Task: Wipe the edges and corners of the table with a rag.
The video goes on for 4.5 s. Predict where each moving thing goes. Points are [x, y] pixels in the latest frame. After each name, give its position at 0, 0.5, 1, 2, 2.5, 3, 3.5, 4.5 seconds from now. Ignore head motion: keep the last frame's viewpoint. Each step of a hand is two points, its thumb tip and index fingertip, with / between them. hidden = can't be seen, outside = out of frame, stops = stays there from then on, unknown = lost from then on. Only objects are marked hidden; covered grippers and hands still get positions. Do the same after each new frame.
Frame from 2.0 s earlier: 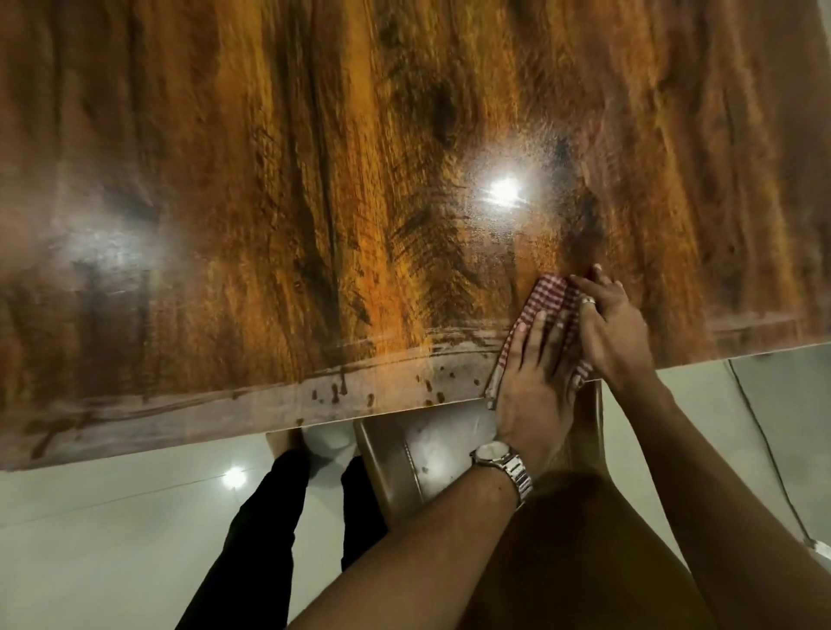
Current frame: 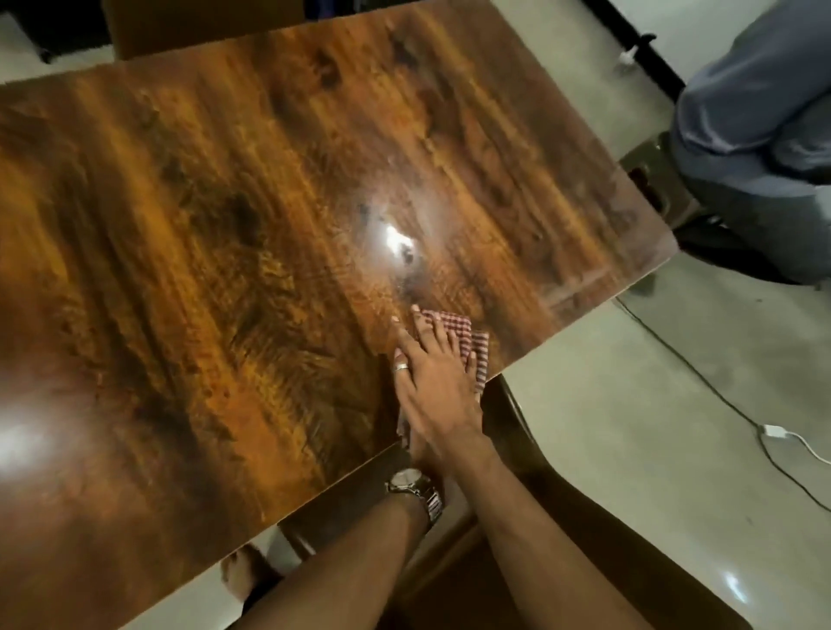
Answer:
red and white checkered rag: hidden hidden [550, 246] outside outside [44, 170] [22, 378] outside

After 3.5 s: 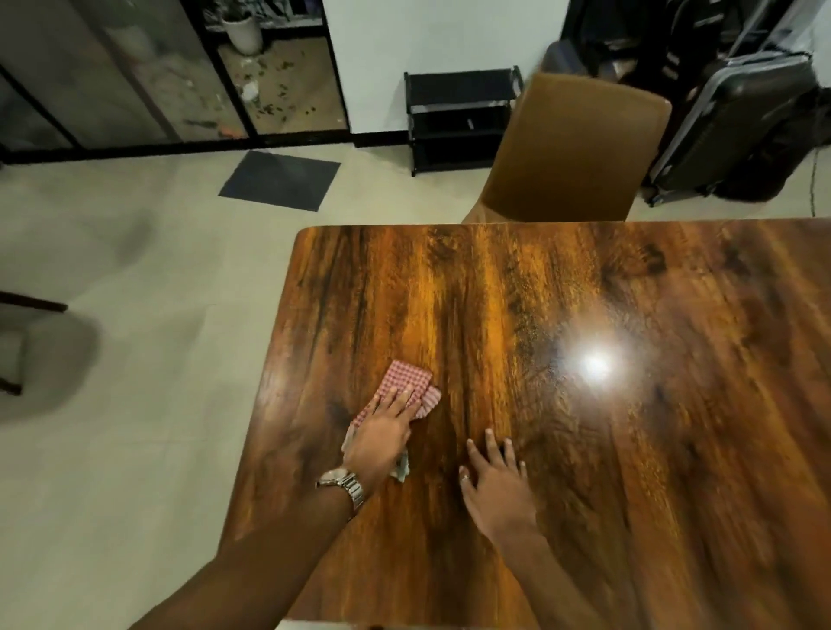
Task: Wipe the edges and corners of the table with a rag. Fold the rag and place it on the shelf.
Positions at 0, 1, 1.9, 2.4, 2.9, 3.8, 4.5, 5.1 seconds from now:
red and white checkered rag: [395, 409] [67, 534] [27, 311] [121, 172] [230, 104] [368, 7] outside outside
left hand: [407, 423]/[417, 394] [2, 527]/[8, 475] outside/[5, 272] [89, 185]/[106, 144] [199, 105]/[217, 72] [343, 19]/outside [384, 6]/outside outside
right hand: [461, 463]/[469, 435] [71, 512]/[75, 483] [42, 283]/[67, 271] [129, 162]/[150, 154] [236, 102]/[269, 93] [389, 17]/outside [416, 2]/outside outside

